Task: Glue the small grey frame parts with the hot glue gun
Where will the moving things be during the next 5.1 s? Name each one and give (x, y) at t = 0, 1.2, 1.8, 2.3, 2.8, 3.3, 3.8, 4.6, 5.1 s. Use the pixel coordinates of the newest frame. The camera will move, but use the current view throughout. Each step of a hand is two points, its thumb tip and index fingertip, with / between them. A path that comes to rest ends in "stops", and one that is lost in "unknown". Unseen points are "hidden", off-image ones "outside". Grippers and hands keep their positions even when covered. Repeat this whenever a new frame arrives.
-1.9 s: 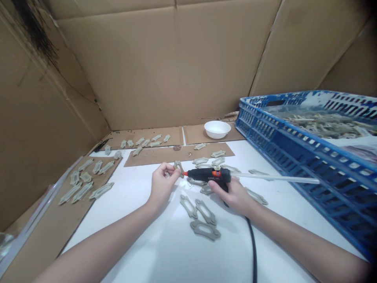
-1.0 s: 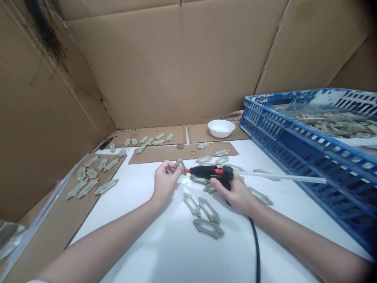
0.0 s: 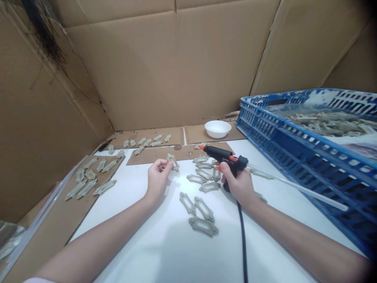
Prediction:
black hot glue gun: (224, 156) (218, 161) (217, 162) (217, 161) (217, 162) (207, 175) (208, 176) (201, 183) (199, 185)
small grey frame part: (173, 162) (144, 155) (142, 152) stops
small grey frame part: (196, 178) (196, 178) (196, 178) (196, 178) (182, 166) (178, 165) stops
left hand: (173, 163)/(171, 166) (146, 157)/(139, 153) (145, 154)/(144, 149) (194, 182)/(196, 174) (183, 170)/(183, 166) (180, 168)/(179, 168) (182, 169)/(181, 168) (181, 169)/(179, 175) (182, 172)/(178, 177)
right hand: (221, 164)/(217, 169) (215, 169)/(216, 176) (216, 170)/(216, 175) (215, 168)/(213, 170) (216, 170)/(215, 175) (207, 183)/(215, 187) (206, 184)/(215, 189) (208, 188)/(208, 187) (209, 186)/(211, 192)

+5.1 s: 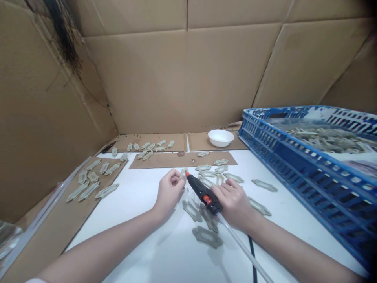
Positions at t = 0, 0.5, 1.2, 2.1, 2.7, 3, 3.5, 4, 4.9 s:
black hot glue gun: (204, 193) (204, 193) (204, 192) (211, 183) (212, 183) (212, 182) (212, 182) (211, 182) (234, 163)
small grey frame part: (184, 175) (183, 175) (181, 168) (179, 170) (181, 172) (181, 172) (181, 172) (180, 172) (176, 168)
left hand: (186, 179)/(183, 183) (185, 180)/(182, 183) (181, 173)/(180, 177) (181, 172)/(179, 173) (183, 173)/(179, 176) (182, 173)/(178, 176) (183, 173)/(178, 176) (181, 172)/(176, 176) (177, 168)/(177, 170)
right hand: (214, 194)/(215, 201) (213, 194)/(214, 199) (212, 195)/(213, 197) (211, 191)/(209, 196) (211, 189)/(208, 191) (211, 189)/(208, 190) (211, 189)/(210, 196) (210, 189)/(212, 196) (229, 170)/(226, 182)

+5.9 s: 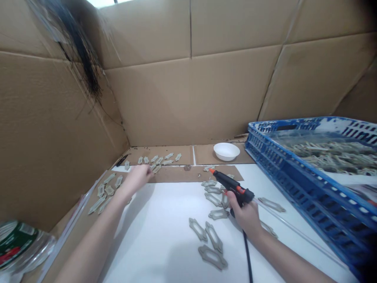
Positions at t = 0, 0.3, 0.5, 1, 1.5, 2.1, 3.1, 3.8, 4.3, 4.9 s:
black hot glue gun: (232, 186) (230, 187) (225, 190) (213, 194) (213, 196) (207, 203) (204, 211) (202, 214) stops
small grey frame part: (151, 181) (144, 180) stops
small grey frame part: (198, 230) (197, 230) (198, 226) (189, 222) (182, 200) (175, 190) (181, 195) stops
left hand: (150, 177)/(151, 181) (185, 223)/(196, 218) (187, 227)/(195, 221) (186, 230)/(188, 221) (187, 201)/(184, 203) (180, 191)/(179, 191) (186, 198)/(185, 199) stops
right hand: (229, 193)/(228, 201) (229, 194)/(228, 200) (223, 195)/(226, 202) (213, 199)/(215, 204) (213, 202)/(217, 208) (209, 210)/(210, 209) (212, 214)/(207, 211) (211, 214)/(207, 212) (211, 215)/(211, 217) (210, 214)/(212, 217)

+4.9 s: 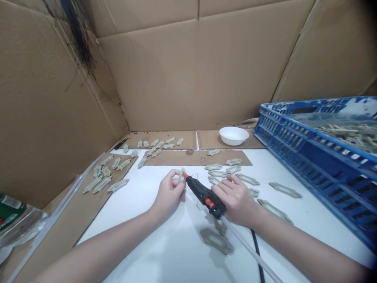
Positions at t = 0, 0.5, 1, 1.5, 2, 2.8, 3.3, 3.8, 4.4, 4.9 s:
black hot glue gun: (206, 197) (205, 196) (206, 197) (206, 197) (210, 188) (209, 177) (209, 176) (209, 176) (209, 177) (210, 175)
small grey frame part: (182, 176) (182, 175) (182, 176) (182, 176) (171, 167) (179, 171) (179, 172) (179, 172) (179, 173) (175, 169)
left hand: (187, 181)/(186, 181) (186, 182)/(187, 179) (186, 182)/(187, 179) (186, 183)/(186, 179) (175, 172)/(176, 172) (179, 173)/(180, 174) (180, 173)/(180, 176) (180, 174)/(180, 177) (180, 174)/(181, 177) (176, 171)/(176, 172)
right hand: (215, 196)/(216, 199) (215, 196)/(214, 196) (215, 196)/(213, 197) (215, 196)/(213, 195) (212, 192)/(213, 191) (209, 183)/(211, 192) (208, 183)/(213, 193) (208, 183)/(214, 194) (208, 184)/(209, 190) (210, 183)/(213, 191)

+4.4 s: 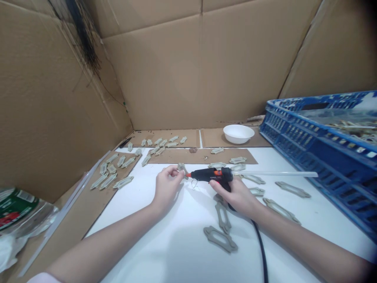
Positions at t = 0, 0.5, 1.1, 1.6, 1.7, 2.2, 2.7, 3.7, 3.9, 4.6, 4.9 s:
black hot glue gun: (212, 175) (214, 172) (243, 156) (240, 157) (240, 157) (244, 155) (245, 156) (213, 190) (212, 190) (210, 192) (209, 192)
small grey frame part: (183, 170) (178, 166) (177, 165) (147, 157) (148, 158) (153, 160) stops
small grey frame part: (220, 239) (220, 239) (220, 239) (220, 239) (220, 239) (220, 239) (214, 218) (185, 177) stops
left hand: (183, 171)/(184, 174) (179, 168)/(180, 169) (177, 164)/(176, 162) (152, 157)/(149, 157) (155, 159)/(150, 156) (208, 221)/(208, 203) (211, 221)/(218, 213) (190, 175)/(187, 175) (190, 174)/(186, 175) (191, 178)/(185, 177) (190, 179)/(185, 178)
right hand: (212, 181)/(212, 187) (213, 180)/(216, 188) (238, 161)/(229, 167) (234, 163)/(228, 172) (234, 163)/(228, 172) (240, 162)/(231, 168) (239, 163)/(232, 168) (217, 195)/(215, 190) (217, 195)/(216, 192) (218, 192)/(220, 197) (218, 192)/(220, 197)

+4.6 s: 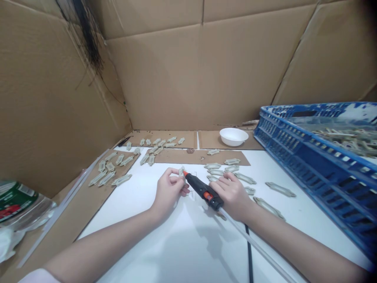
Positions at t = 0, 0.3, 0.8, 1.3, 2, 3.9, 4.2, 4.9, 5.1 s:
black hot glue gun: (204, 190) (204, 191) (204, 189) (205, 192) (207, 180) (232, 160) (227, 163) (232, 161) (234, 159)
small grey frame part: (182, 174) (182, 174) (182, 174) (171, 166) (179, 171) (177, 167) (173, 165) (165, 159) (162, 158)
left hand: (188, 177)/(182, 176) (187, 178)/(182, 177) (187, 177)/(181, 177) (173, 166)/(173, 169) (179, 171)/(176, 174) (176, 166)/(175, 166) unknown
right hand: (212, 190)/(213, 195) (212, 190)/(214, 196) (213, 189)/(214, 194) (208, 197)/(208, 194) (208, 186)/(211, 191) (227, 166)/(222, 173) (223, 169)/(221, 176) (227, 167)/(224, 175) (229, 164)/(224, 169)

